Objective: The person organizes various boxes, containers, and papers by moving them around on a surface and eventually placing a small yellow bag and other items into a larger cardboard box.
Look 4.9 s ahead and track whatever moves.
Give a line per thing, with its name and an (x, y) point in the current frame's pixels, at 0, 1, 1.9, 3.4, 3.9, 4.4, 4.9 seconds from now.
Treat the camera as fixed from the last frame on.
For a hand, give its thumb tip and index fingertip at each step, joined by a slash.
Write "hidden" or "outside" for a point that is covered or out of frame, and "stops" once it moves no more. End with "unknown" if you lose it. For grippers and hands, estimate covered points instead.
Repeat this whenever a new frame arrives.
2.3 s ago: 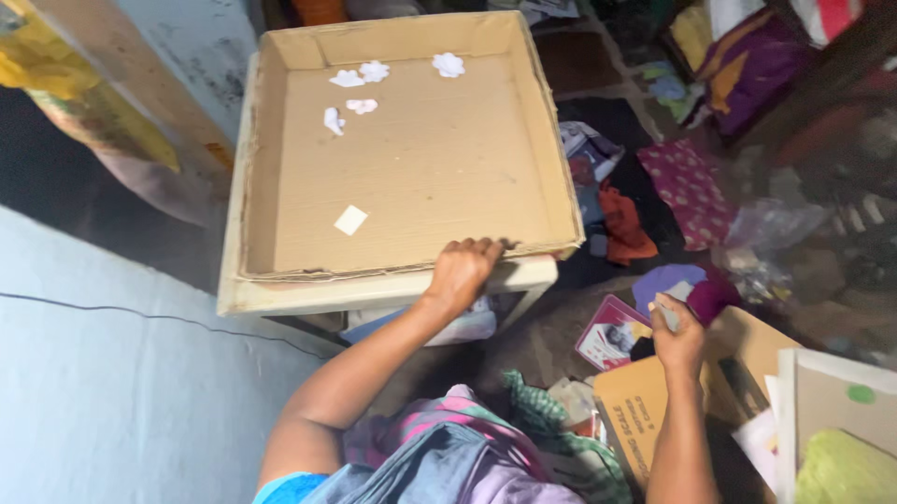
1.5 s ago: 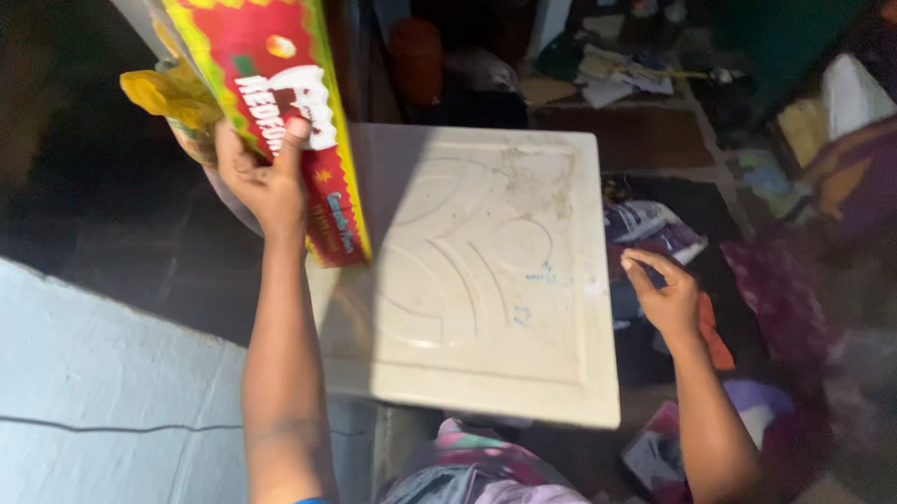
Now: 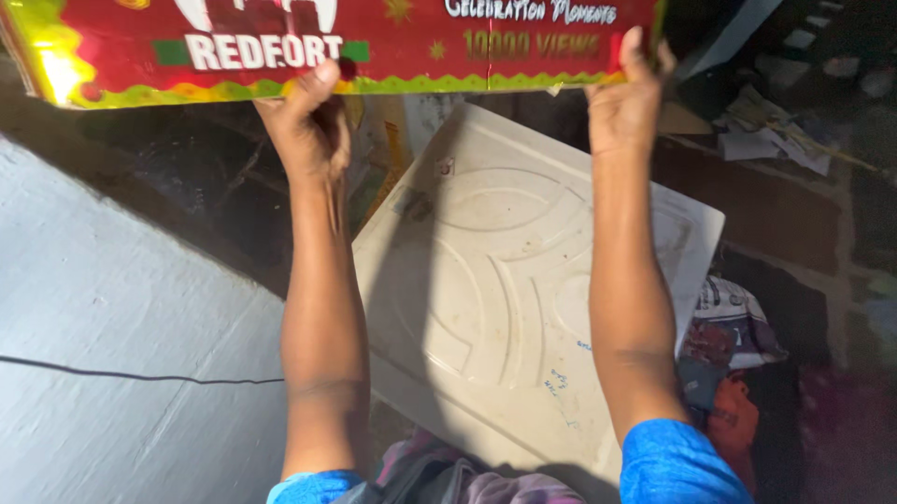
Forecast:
large red printed cardboard box: (350, 42) (461, 71) (474, 65) (522, 224) (503, 221) (545, 61) (542, 271)
left hand: (326, 70)/(272, 23) (367, 109)/(359, 79) (368, 135)/(353, 101) (443, 185)/(416, 133) (383, 202)/(380, 200) (343, 71)/(270, 7) (378, 298)/(375, 266)
right hand: (636, 44)/(657, 31) (705, 125)/(753, 80) (713, 172)/(786, 118) (745, 264)/(763, 251) (663, 193)/(666, 178) (881, 81)/outside (683, 287)/(678, 267)

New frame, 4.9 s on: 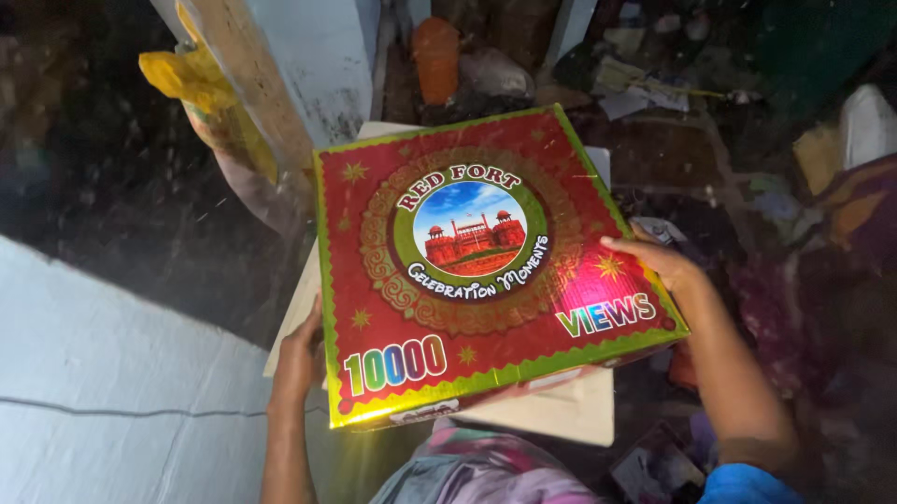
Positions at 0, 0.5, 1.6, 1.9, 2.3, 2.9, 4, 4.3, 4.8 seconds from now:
large red printed cardboard box: (479, 259) (482, 229) (487, 213) (486, 114) (470, 258) (492, 279) (489, 101) (467, 181) (427, 228)
left hand: (327, 325)/(318, 294) (332, 307)/(306, 258) (336, 245)/(331, 219) (304, 179)/(265, 138) (317, 225)/(323, 214) (366, 243)/(370, 224) (294, 122)/(263, 104) (283, 88)/(260, 55) (491, 281)/(495, 254)
right hand: (607, 242)/(601, 226) (657, 236)/(637, 224) (653, 229)/(639, 209) (674, 196)/(743, 131) (619, 214)/(610, 188) (631, 245)/(630, 204) (697, 187)/(714, 167) (703, 168)/(713, 140) (581, 317)/(592, 283)

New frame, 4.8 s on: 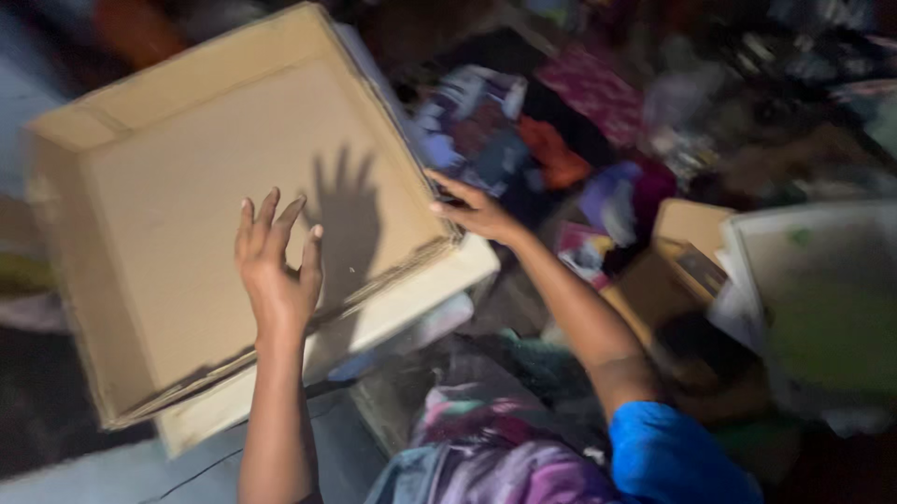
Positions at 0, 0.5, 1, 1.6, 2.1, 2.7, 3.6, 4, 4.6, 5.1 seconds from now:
large red printed cardboard box: (238, 217) (416, 192) stops
shallow white box lid: (820, 301) (820, 301) (820, 301) (764, 256) (717, 281) (622, 266) (702, 221) (697, 226) (656, 213) (639, 230)
yellow-green plastic bag: (834, 336) (834, 336) (808, 318) outside outside outside outside stops
grey calculator: hidden hidden hidden (727, 308) (727, 308) (727, 308) (637, 257) (643, 257) (854, 274) (823, 277)
left hand: (312, 235)/(295, 208) (554, 285)/(558, 275) (658, 341)/(668, 325) (709, 340)/(686, 325) (607, 320)/(610, 303) (518, 327)/(520, 302) (601, 308)/(599, 272) (596, 312)/(595, 279) (553, 302)/(554, 273) (530, 309)/(534, 282)
right hand: (437, 211)/(431, 175) (600, 284)/(606, 268) (788, 355)/(783, 360) outside outside (891, 327)/(877, 320) (631, 308)/(650, 264) (625, 302)/(635, 266) (835, 282)/(875, 286) (791, 247)/(830, 237)

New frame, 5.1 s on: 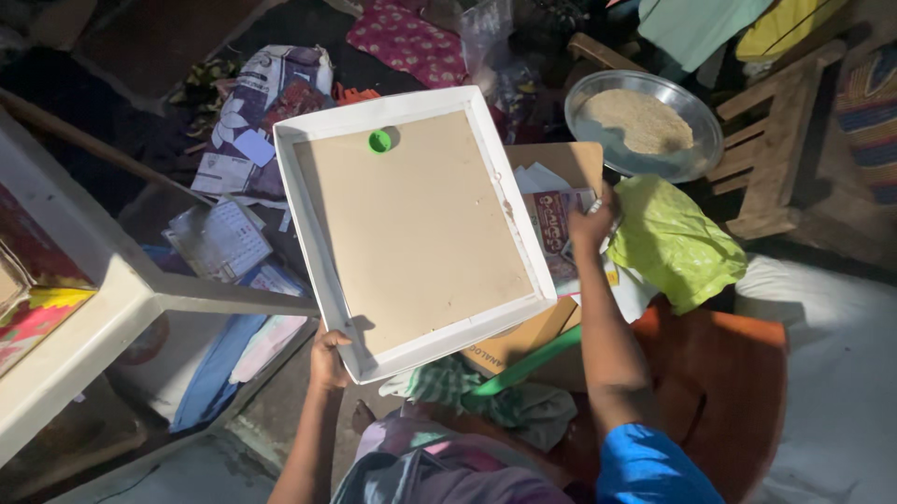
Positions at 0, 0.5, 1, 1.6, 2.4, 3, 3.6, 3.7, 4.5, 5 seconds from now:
shallow white box lid: (412, 231) (418, 248) (226, 195) (211, 164) (263, 158) (233, 125) (198, 105) (202, 111) (142, 68) (147, 74)
grey calculator: (596, 224) (584, 241) stops
green bottle cap: (380, 140) (376, 163) (569, 203) (550, 194) stops
straw broom with green handle: (535, 358) (535, 358) (535, 358) (527, 367) (646, 442) (535, 412) (351, 270) (333, 293) (376, 275) (415, 280)
left hand: (344, 339)/(347, 306) (338, 357)/(345, 331) (214, 326)/(186, 290) (149, 250)/(142, 208) (195, 214)/(188, 184) (176, 183)/(154, 150) (171, 201)/(139, 155) (174, 192)/(142, 153) (94, 161)/(47, 126) (98, 185)/(56, 126)
right hand: (576, 195)/(602, 178) (390, 179)/(378, 168) (565, 214)/(585, 191) (516, 343)/(521, 340) (590, 459)/(588, 466) (541, 400)/(589, 367) (403, 294)/(416, 258) (389, 305)/(391, 269) (494, 306)/(499, 272) (489, 317)/(507, 277)

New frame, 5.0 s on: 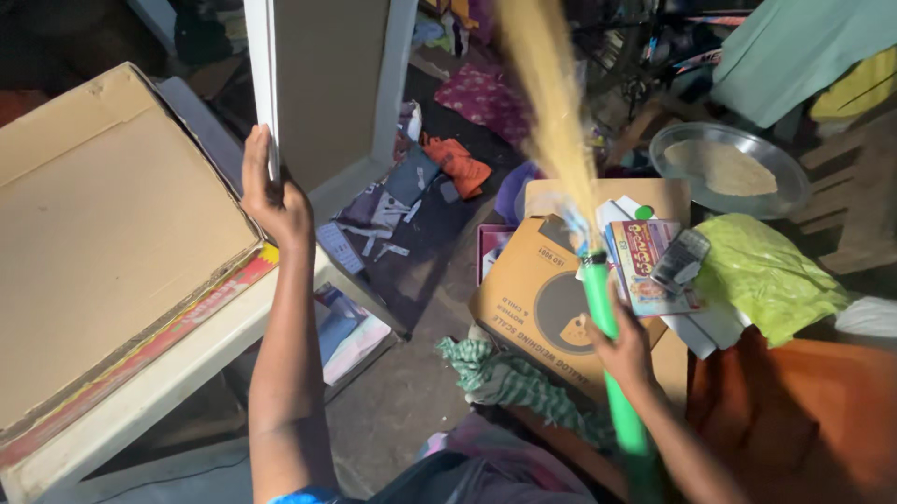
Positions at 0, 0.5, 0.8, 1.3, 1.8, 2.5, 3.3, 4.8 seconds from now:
shallow white box lid: (329, 91) (348, 85) (358, 106) (382, 127) (370, 123) (319, 109) (380, 113) (548, 147)
straw broom with green handle: (593, 252) (532, 268) (533, 249) (549, 224) (533, 235) (583, 290) (598, 259) (589, 266)
left hand: (278, 180)/(264, 130) (289, 198)/(288, 141) (299, 180)/(291, 148) (312, 186)/(303, 158) (308, 179)/(297, 151) (270, 178)/(255, 147) (302, 172)/(298, 144) (451, 259)/(469, 248)
right hand: (589, 323)/(613, 283) (583, 319)/(574, 287) (564, 315)/(561, 267) (574, 302)/(583, 253) (562, 307)/(562, 259) (675, 323)/(615, 308) (636, 330)/(626, 284) (624, 218)/(574, 196)

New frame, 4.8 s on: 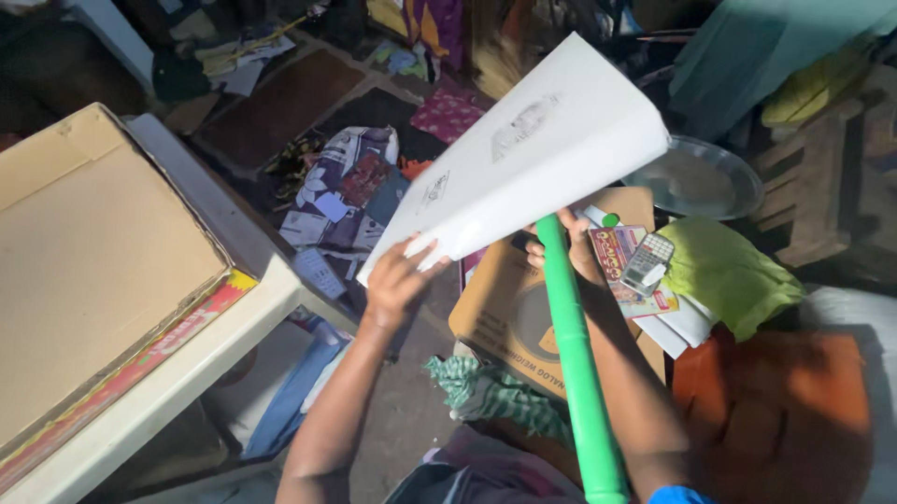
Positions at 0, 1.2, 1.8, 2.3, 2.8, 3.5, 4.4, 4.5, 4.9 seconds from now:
shallow white box lid: (512, 157) (323, 168) (305, 173) (254, 163) (116, 233) (58, 288) hidden hidden hidden
straw broom with green handle: (558, 266) (506, 231) (470, 268) (538, 310) (536, 311) (481, 302) (548, 303) (572, 305) (695, 343)
left hand: (428, 269)/(444, 256) (329, 234)/(303, 217) (322, 244)/(290, 218) (278, 266)/(218, 263) (88, 353)/(84, 368) (105, 381)/(105, 369) (435, 305)/(437, 298) (462, 308)/(465, 301) (518, 311)/(519, 307)
right hand: (588, 219)/(542, 203) (540, 300)/(544, 266) (518, 336)/(513, 301) (558, 395)/(551, 362) (553, 395)/(549, 363) (505, 365)/(495, 342) (551, 385)/(547, 362) (570, 391)/(566, 368) (665, 377)/(669, 367)

